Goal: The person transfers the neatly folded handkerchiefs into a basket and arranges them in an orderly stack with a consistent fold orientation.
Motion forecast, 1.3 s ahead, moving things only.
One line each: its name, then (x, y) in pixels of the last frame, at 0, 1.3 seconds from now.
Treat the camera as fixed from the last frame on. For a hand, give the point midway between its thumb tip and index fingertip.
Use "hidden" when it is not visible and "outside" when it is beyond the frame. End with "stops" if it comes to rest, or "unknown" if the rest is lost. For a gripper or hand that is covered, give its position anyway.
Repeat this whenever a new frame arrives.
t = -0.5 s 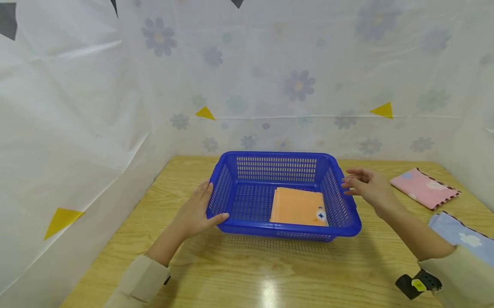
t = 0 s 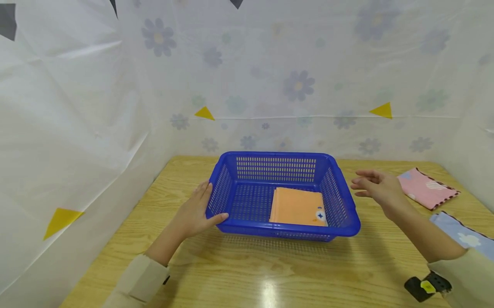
right hand: (358, 175) (398, 196)

